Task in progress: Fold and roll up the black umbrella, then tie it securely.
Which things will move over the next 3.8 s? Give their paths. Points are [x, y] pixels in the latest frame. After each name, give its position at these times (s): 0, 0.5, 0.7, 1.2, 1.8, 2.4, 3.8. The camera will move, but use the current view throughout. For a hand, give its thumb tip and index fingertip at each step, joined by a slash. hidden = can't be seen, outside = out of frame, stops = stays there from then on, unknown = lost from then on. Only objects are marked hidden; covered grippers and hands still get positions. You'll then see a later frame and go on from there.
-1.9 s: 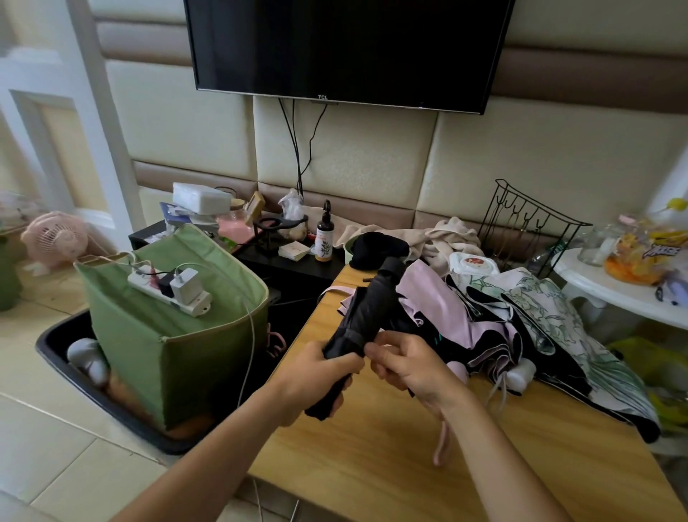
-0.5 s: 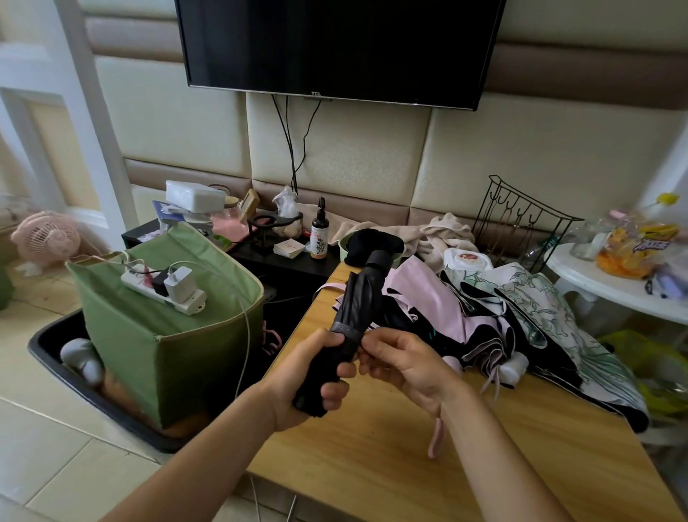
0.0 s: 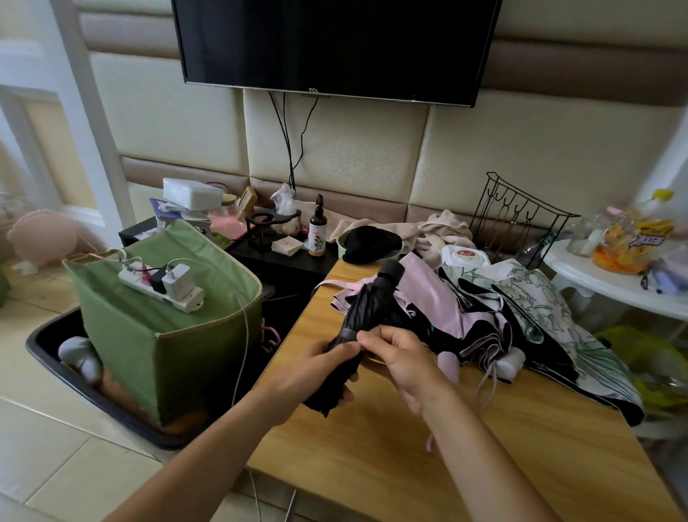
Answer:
black folding umbrella: [354, 332] [356, 347] [355, 348] [356, 341] [354, 345] [352, 347] [386, 356]
left hand: [360, 343]/[354, 355] [348, 344]/[351, 357] [343, 341]/[353, 359] [359, 347]/[359, 355] [348, 349]/[359, 376] [349, 348]/[349, 367] [372, 397]/[361, 377]
right hand: [356, 334]/[359, 349] [361, 343]/[358, 352] [360, 346]/[357, 353] [355, 343]/[354, 355] [358, 335]/[361, 346] [350, 344]/[353, 361] [392, 318]/[400, 325]

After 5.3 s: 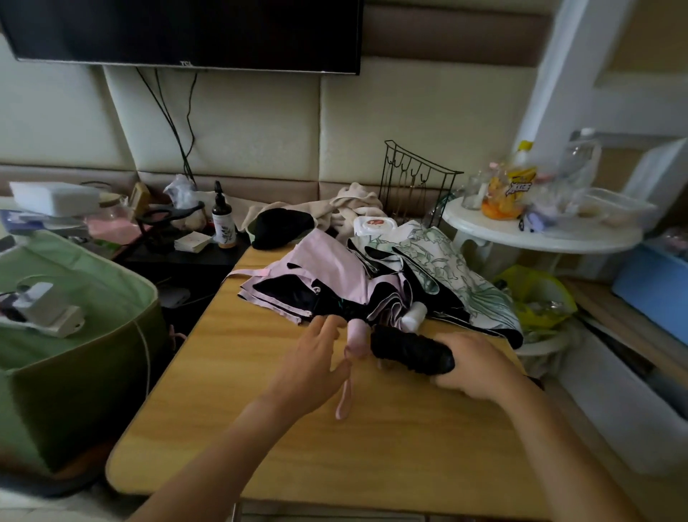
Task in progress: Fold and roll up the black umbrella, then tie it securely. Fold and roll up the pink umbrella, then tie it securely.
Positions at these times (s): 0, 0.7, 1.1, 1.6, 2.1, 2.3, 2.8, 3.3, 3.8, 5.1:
black folding umbrella: [441, 360] [475, 360] stops
pink folding umbrella: [331, 278] [332, 275] [314, 285] [277, 303] [258, 336] [261, 337] [249, 339] [261, 341] [245, 318] [267, 308]
left hand: [352, 358]/[348, 327] [351, 347]/[364, 325] [314, 351]/[326, 339] [246, 363]/[268, 365] [247, 331]/[250, 342] [251, 336]/[249, 338] [241, 324]/[232, 338] [227, 302]/[250, 326] [205, 281]/[234, 308] [229, 342]/[217, 328]
right hand: [432, 381]/[437, 364] [420, 342]/[432, 314] [350, 324]/[351, 337] [290, 357]/[313, 338] [301, 312]/[321, 342] [294, 292]/[347, 301] [231, 342]/[264, 337] [252, 334]/[272, 327] [263, 341]/[234, 328] [278, 361]/[261, 292]

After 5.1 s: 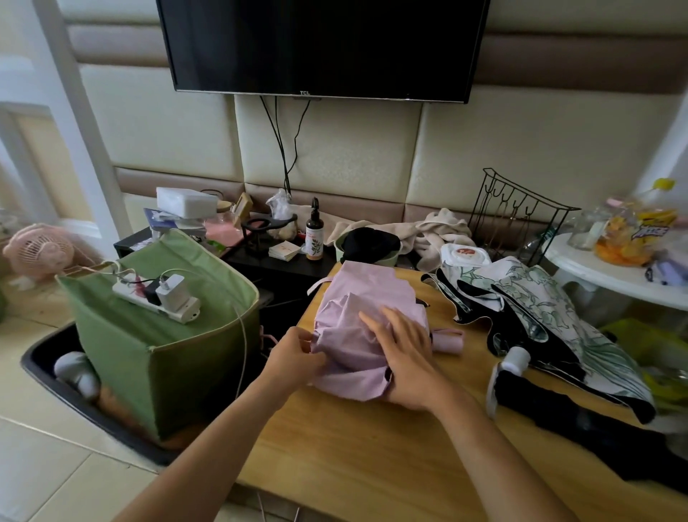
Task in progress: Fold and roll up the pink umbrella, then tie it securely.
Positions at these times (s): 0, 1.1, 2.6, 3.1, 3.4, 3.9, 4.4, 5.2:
pink folding umbrella: [362, 328] [364, 335] [366, 342] stops
left hand: [326, 355]/[315, 340] [316, 379]/[305, 384] [298, 379]/[288, 382] [291, 374]/[281, 385] [295, 379]/[286, 383] [309, 323]/[328, 369] [317, 364]/[323, 357] [315, 383]/[301, 383]
right hand: [371, 384]/[363, 313] [342, 421]/[361, 381] [385, 435]/[393, 443] [385, 428]/[395, 446] [383, 438]/[405, 449] [391, 392]/[410, 333] [389, 412]/[422, 421] [398, 430]/[399, 420]

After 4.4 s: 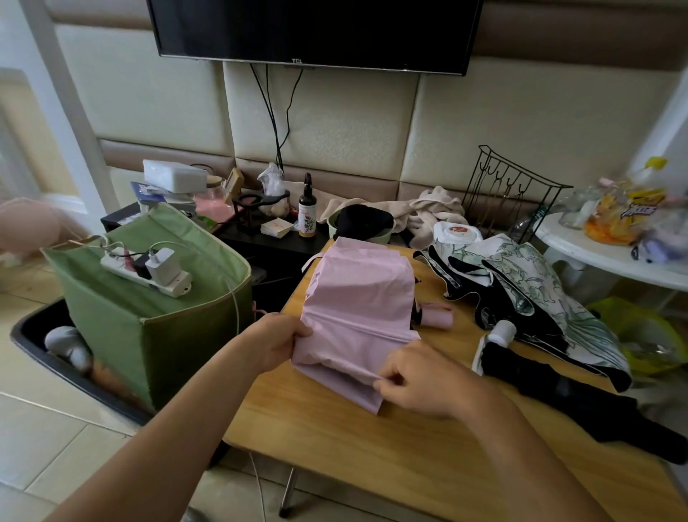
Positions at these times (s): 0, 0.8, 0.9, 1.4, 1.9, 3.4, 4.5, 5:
left hand: [309, 335]/[315, 329] [306, 353]/[293, 353] [303, 357]/[291, 352] [287, 339]/[286, 333] [346, 369]/[344, 327] [325, 319]/[321, 316] [313, 325]/[305, 333] [309, 349]/[285, 342]
right hand: [378, 379]/[410, 388] [387, 396]/[388, 387] [392, 393]/[395, 386] [367, 384]/[390, 394] [372, 369]/[382, 327] [398, 283]/[402, 296] [375, 366]/[394, 379] [372, 385]/[390, 391]

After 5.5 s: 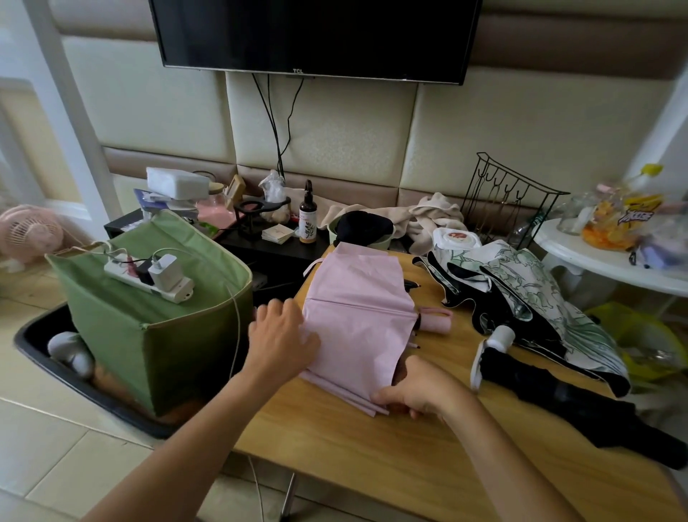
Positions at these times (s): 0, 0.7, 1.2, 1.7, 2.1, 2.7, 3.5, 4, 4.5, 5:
left hand: [313, 334]/[300, 321] [352, 357]/[350, 314] [355, 361]/[352, 316] [357, 370]/[354, 323] [350, 363]/[352, 322] [340, 359]/[347, 324] [344, 353]/[350, 323] [355, 364]/[359, 334] stops
right hand: [371, 395]/[394, 388] [413, 343]/[409, 350] [422, 322]/[420, 343] [420, 318]/[420, 329] [406, 344]/[405, 360] [387, 394]/[400, 395] [350, 361]/[361, 374] [356, 356]/[369, 333] [383, 332]/[380, 336] [396, 285]/[390, 296]

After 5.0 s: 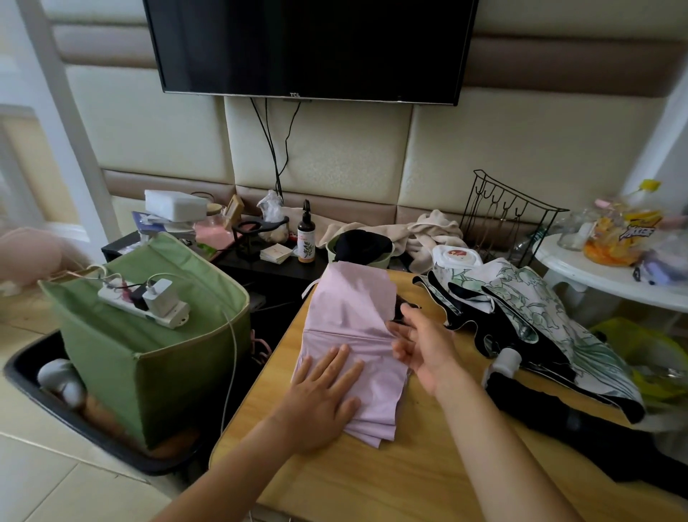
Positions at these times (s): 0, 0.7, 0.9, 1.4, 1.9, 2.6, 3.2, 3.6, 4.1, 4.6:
left hand: [356, 398]/[362, 355] [314, 362]/[330, 343] [302, 327]/[304, 338] [318, 332]/[330, 353] [306, 307]/[314, 327] [318, 324]/[295, 335] [306, 370]/[292, 362] [299, 366]/[289, 357] [356, 391]/[357, 352] [367, 408]/[359, 352]
right hand: [397, 309]/[391, 320] [379, 403]/[384, 399] [380, 424]/[387, 426] [384, 376]/[388, 382] [397, 342]/[394, 348] [388, 351]/[381, 346] [381, 410]/[404, 422] [386, 359]/[387, 368] [373, 408]/[356, 421] [407, 327]/[413, 295]

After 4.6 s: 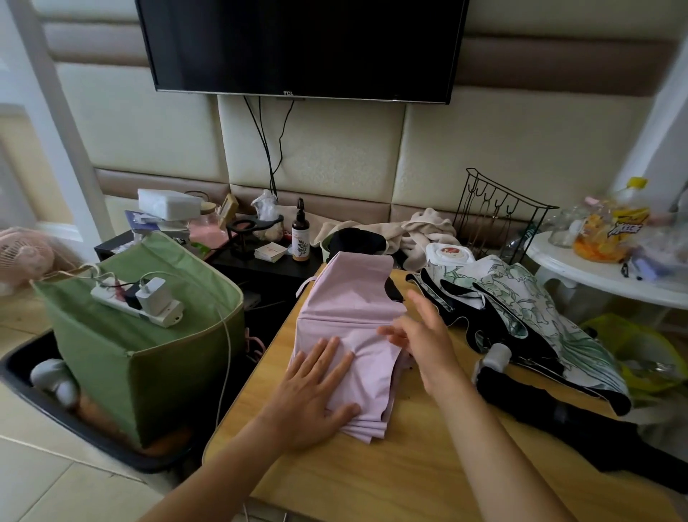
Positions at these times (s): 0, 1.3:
left hand: [358, 403]/[352, 348] [333, 349]/[340, 323]
right hand: [399, 323]/[404, 291] [376, 402]/[386, 404]

